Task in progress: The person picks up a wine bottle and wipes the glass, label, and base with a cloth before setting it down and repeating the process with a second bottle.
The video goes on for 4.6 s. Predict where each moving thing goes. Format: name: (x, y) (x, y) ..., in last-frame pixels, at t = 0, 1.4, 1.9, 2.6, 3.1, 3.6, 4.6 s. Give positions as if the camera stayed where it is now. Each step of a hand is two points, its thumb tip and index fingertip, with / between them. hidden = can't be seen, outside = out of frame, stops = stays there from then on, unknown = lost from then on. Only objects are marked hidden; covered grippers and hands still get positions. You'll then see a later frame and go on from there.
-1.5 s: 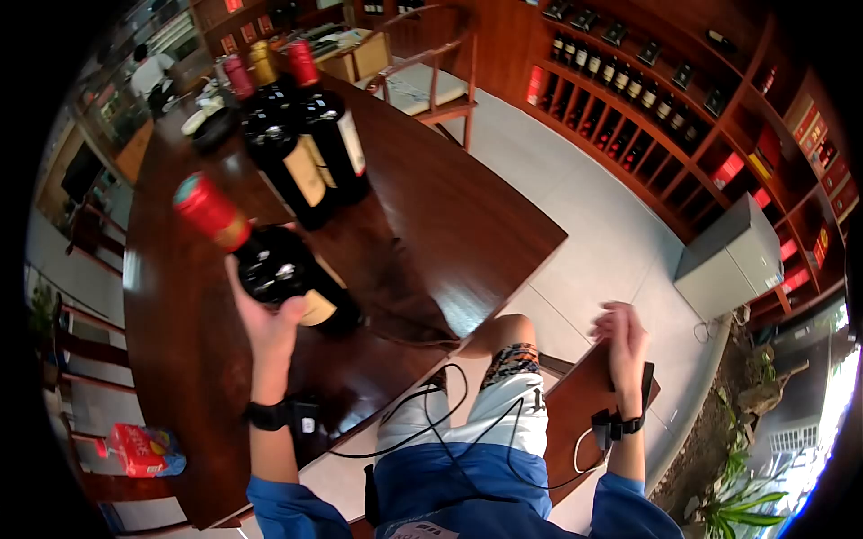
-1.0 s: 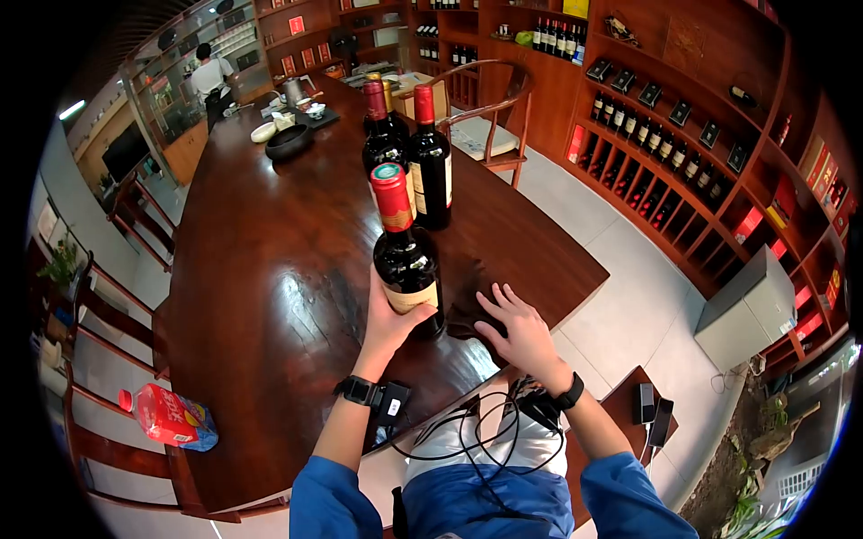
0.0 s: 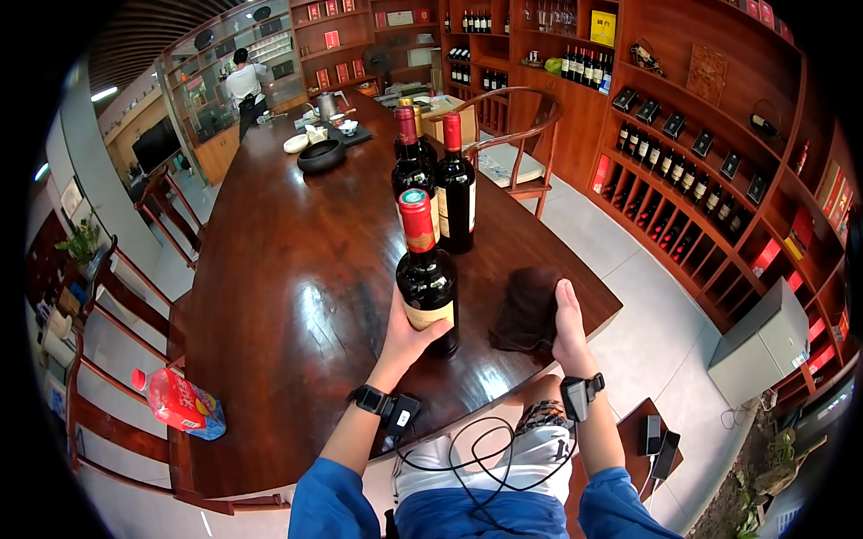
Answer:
wine bottle with red and gold foil and cream label: (427, 287) (419, 281) (413, 282) (430, 307) (438, 318) (442, 306) (445, 308)
dark brown cloth: (526, 310) (441, 363) (420, 312) (406, 252) (430, 269) (439, 313) (463, 416)
left hand: (451, 320)/(421, 267) (403, 300)/(458, 315) (394, 297)/(429, 281) (406, 299)/(452, 298) (414, 306)/(449, 293) (419, 314)/(449, 295) (414, 304)/(469, 311)
right hand: (560, 278)/(547, 278) (435, 391)/(434, 344) (415, 344)/(410, 290) (395, 272)/(399, 229) (426, 299)/(416, 253) (437, 352)/(428, 298) (457, 447)/(450, 407)

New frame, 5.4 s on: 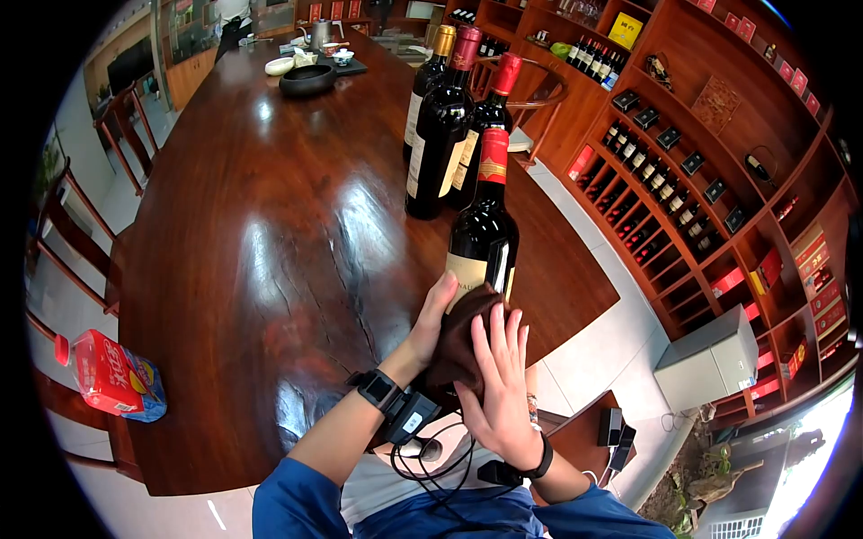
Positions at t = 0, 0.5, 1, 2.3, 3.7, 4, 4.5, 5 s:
wine bottle with red and gold foil and cream label: (479, 269) (471, 284) (469, 286) (492, 266) (478, 266) (458, 284) (447, 279) (451, 271)
dark brown cloth: (464, 342) (481, 239) (479, 263) (501, 350) (502, 353) (509, 364) (483, 360) (473, 353)
left hand: (443, 268)/(492, 279) (447, 269)/(483, 258) (444, 265)/(480, 247) (488, 310)/(479, 251) (483, 267)/(448, 200) (400, 254)/(451, 187) (433, 240)/(436, 194) (481, 246)/(429, 188)
right hand: (457, 380)/(473, 315) (485, 269)/(500, 203) (480, 304)/(495, 236) (466, 359)/(520, 297) (468, 372)/(498, 292) (481, 391)/(470, 315) (448, 391)/(464, 309) (435, 366)/(491, 294)

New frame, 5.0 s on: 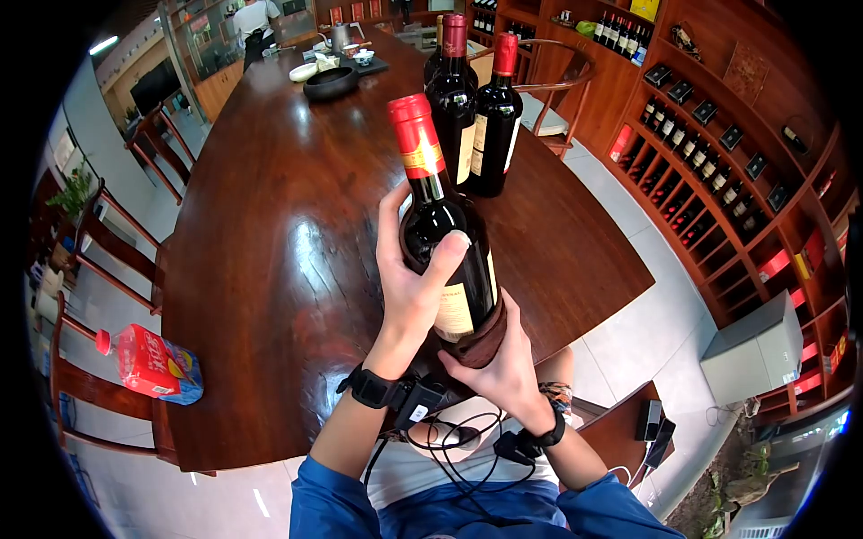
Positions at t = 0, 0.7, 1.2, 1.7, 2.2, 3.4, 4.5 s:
wine bottle with red and gold foil and cream label: (449, 256) (445, 263) (449, 262) (462, 271) (456, 277) (465, 274) (472, 270)
dark brown cloth: (481, 338) (504, 328) (485, 346) (514, 334) (508, 335) (520, 328) (523, 325)
left hand: (461, 228)/(417, 177) (400, 230)/(429, 177) (427, 243)/(427, 180) (402, 271)/(451, 172) (406, 257)/(442, 188) (422, 298)/(454, 199) (488, 328)/(449, 206)
right hand: (444, 351)/(500, 278) (471, 363)/(470, 280) (439, 356)/(497, 285) (475, 359)/(488, 278) (471, 367)/(482, 285) (488, 357)/(498, 278) (483, 345)/(511, 276)

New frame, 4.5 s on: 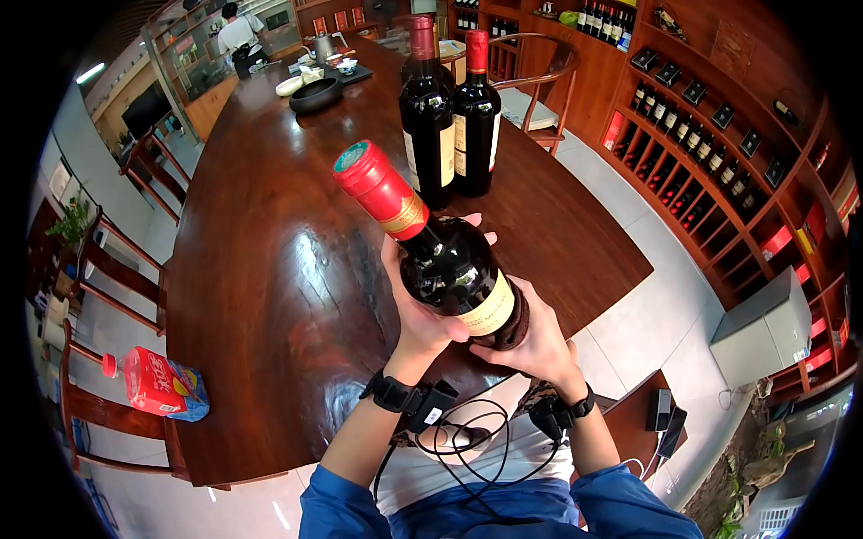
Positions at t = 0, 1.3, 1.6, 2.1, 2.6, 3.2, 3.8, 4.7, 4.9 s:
wine bottle with red and gold foil and cream label: (454, 274) (470, 275) (467, 274) (448, 270) (441, 251) (443, 260) (448, 268) stops
dark brown cloth: (514, 325) (500, 351) (495, 347) (528, 312) (504, 335) (486, 357) (518, 304) (503, 293) (506, 308)
left hand: (465, 332)/(424, 211) (494, 321)/(433, 208) (495, 312)/(446, 209) (474, 315)/(428, 212) (423, 280)/(427, 203) (388, 267)/(444, 229) (396, 282)/(452, 220) stops
right hand: (474, 347)/(499, 275) (475, 352)/(507, 287) (478, 343)/(500, 282) (557, 293)/(533, 278) (485, 322)/(488, 293) (472, 348)/(481, 327) (498, 285)/(513, 272) (477, 259)/(508, 259) (479, 284)/(514, 293)

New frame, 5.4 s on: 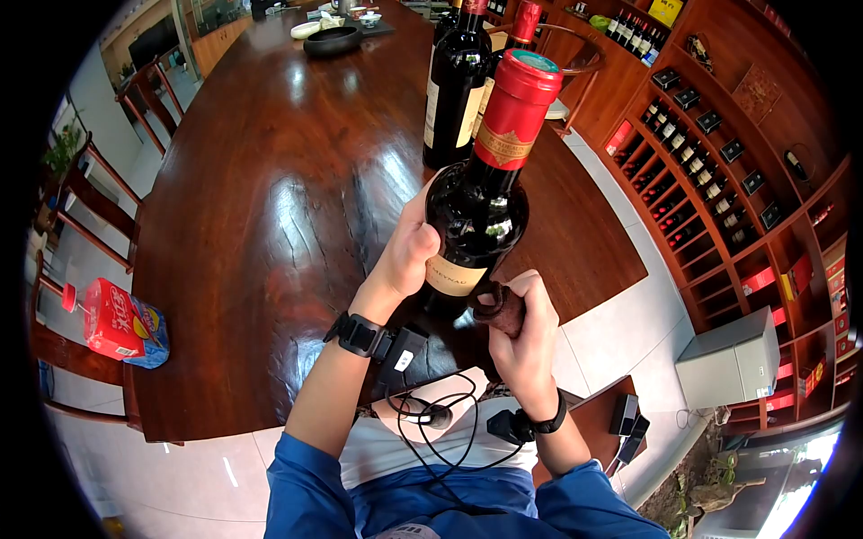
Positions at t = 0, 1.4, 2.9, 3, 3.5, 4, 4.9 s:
dark brown cloth: (499, 310) (494, 339) (545, 256) (541, 270) (511, 305) (496, 325) (517, 308)
right hand: (487, 305)/(504, 292) (478, 338)/(494, 306) (533, 231)/(566, 218) (531, 248)/(565, 236) (492, 298)/(515, 289) (476, 319)/(493, 307) (507, 291)/(528, 288)

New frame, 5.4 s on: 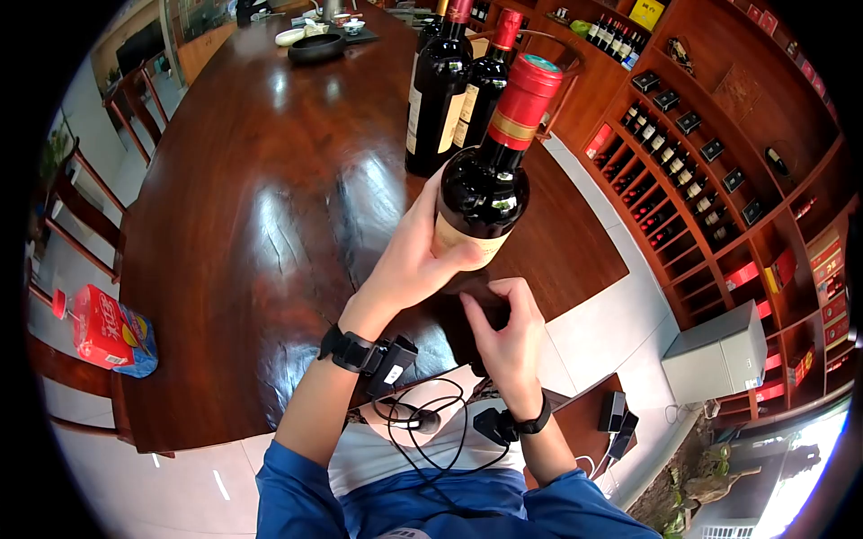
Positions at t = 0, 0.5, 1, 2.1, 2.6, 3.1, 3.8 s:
wine bottle with red and gold foil and cream label: (480, 202) (475, 204) (482, 202) (475, 205) (470, 207) (476, 208) (477, 220)
dark brown cloth: (477, 310) (501, 296) (464, 307) (472, 307) (500, 301) (491, 307) (497, 309)
right hand: (468, 295)/(490, 288) (490, 281)/(509, 273) (448, 306)/(469, 296) (461, 307)/(482, 297) (490, 283)/(507, 277) (478, 302)/(498, 292) (495, 285)/(503, 271)

